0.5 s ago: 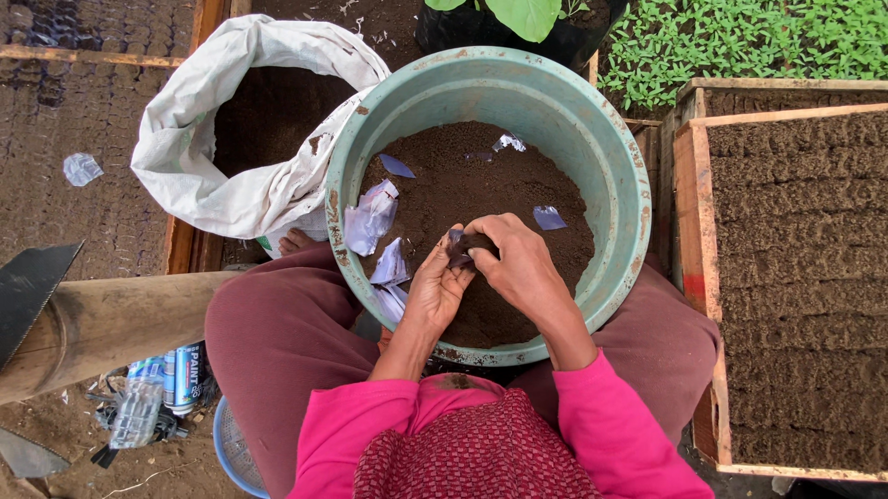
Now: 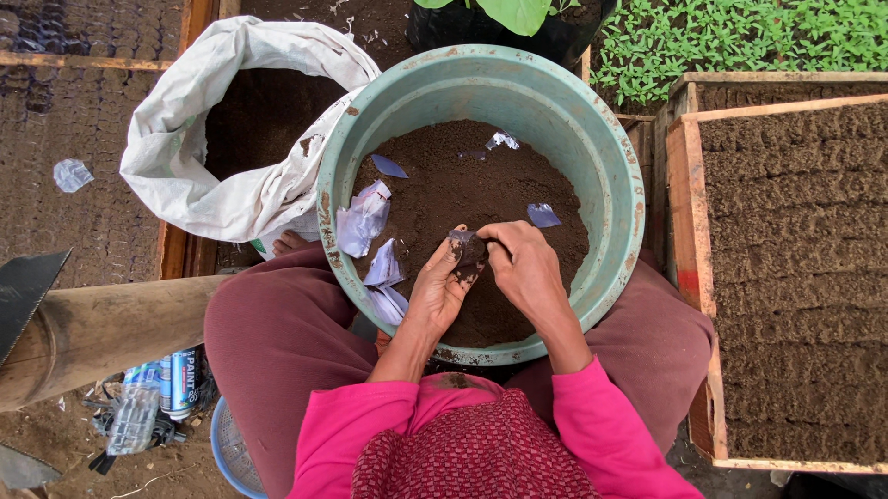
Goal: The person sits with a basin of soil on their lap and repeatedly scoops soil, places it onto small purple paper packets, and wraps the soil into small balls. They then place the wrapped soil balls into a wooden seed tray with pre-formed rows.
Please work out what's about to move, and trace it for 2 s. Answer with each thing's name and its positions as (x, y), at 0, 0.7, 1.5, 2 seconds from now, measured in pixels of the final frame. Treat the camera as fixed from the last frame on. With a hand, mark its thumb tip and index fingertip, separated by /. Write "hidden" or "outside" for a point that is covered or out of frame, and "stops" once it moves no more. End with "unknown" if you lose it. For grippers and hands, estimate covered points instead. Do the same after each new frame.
small purple soil-filled packet: (468, 252) (456, 249) (488, 259) (691, 268)
left hand: (458, 247)/(461, 230) (449, 244)/(451, 228) (481, 262)/(485, 243) (369, 249)/(355, 258)
right hand: (493, 244)/(479, 235) (481, 279)/(480, 267) (482, 251)/(489, 240) (690, 267)/(686, 250)

